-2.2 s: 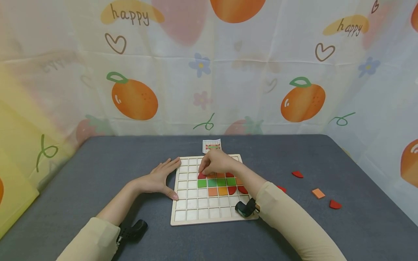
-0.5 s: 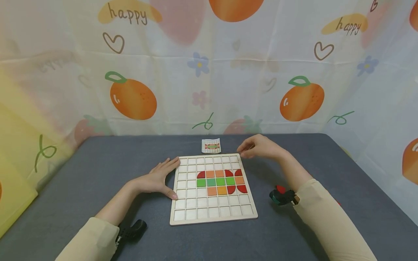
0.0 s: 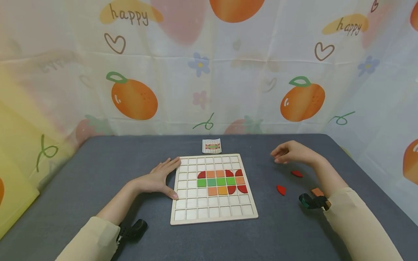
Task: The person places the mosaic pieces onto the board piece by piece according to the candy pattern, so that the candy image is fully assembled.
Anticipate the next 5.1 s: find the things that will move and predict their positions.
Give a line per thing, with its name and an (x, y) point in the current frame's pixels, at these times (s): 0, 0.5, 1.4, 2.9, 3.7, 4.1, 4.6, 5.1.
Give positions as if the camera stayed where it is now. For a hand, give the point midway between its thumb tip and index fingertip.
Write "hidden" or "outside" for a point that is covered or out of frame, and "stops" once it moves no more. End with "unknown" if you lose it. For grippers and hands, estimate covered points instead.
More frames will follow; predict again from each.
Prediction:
red quarter-circle tile: (297, 173) (298, 174) (295, 173) (237, 174) (204, 183) (203, 190) stops
right hand: (268, 158) (290, 170) (292, 173) (229, 171) (197, 181) (196, 187) stops

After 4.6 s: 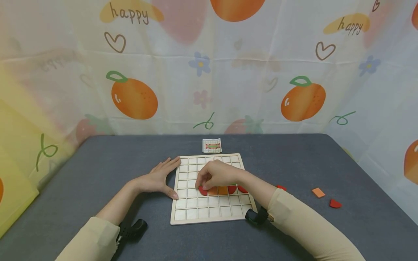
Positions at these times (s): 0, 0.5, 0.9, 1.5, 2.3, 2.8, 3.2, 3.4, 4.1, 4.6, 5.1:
orange square tile: (318, 192) (318, 192) (318, 192) (318, 192) (318, 192) (318, 192) (318, 193) (317, 191) (314, 183) (302, 177) (279, 174)
right hand: (197, 188) (198, 189) (199, 180) (224, 168) (273, 173) (308, 185) (312, 191) (312, 191) (308, 184) (295, 174) (271, 174)

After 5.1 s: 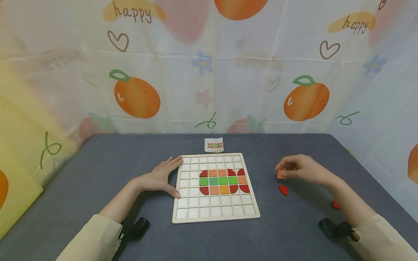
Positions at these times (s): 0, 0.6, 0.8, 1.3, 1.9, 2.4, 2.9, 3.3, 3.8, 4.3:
orange square tile: (281, 174) (246, 175) (235, 174) (211, 171) (194, 177) (194, 181) stops
right hand: (273, 174) (238, 175) (228, 173) (205, 169) (188, 173) (188, 179) (190, 181) (191, 173) (212, 163) (238, 163)

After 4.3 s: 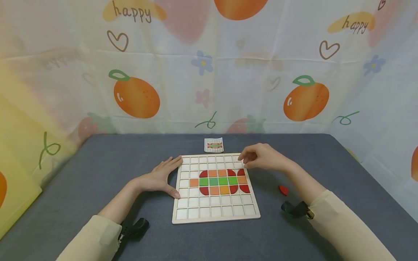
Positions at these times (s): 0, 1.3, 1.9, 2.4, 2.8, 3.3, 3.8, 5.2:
red quarter-circle tile: (283, 190) (283, 189) (282, 188) (276, 180) (261, 176) (244, 168) (222, 164) (194, 173)
right hand: (237, 164) (277, 188) (278, 189) (268, 182) (255, 177) (235, 170) (215, 164) (187, 172)

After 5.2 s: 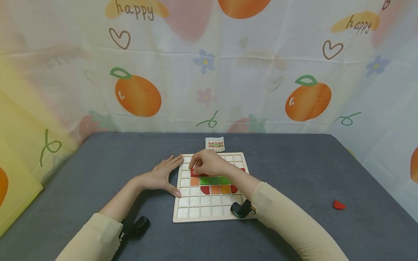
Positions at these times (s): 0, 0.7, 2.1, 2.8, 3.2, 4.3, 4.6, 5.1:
red quarter-circle tile: (339, 205) (339, 205) (339, 205) (339, 205) (339, 205) (334, 202) (333, 201) (316, 195)
right hand: (188, 171) (189, 171) (246, 154) (294, 170) (311, 180) unknown

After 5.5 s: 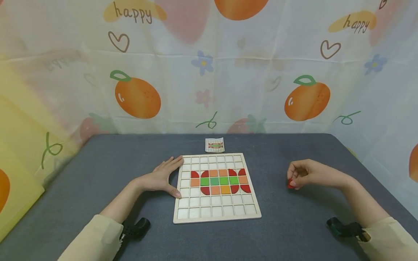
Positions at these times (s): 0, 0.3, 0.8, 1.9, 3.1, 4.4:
red quarter-circle tile: (291, 185) (277, 178) (256, 172) (210, 168) (193, 191) (194, 191)
right hand: (286, 182) (273, 177) (250, 172) (207, 168) (190, 188) (200, 175)

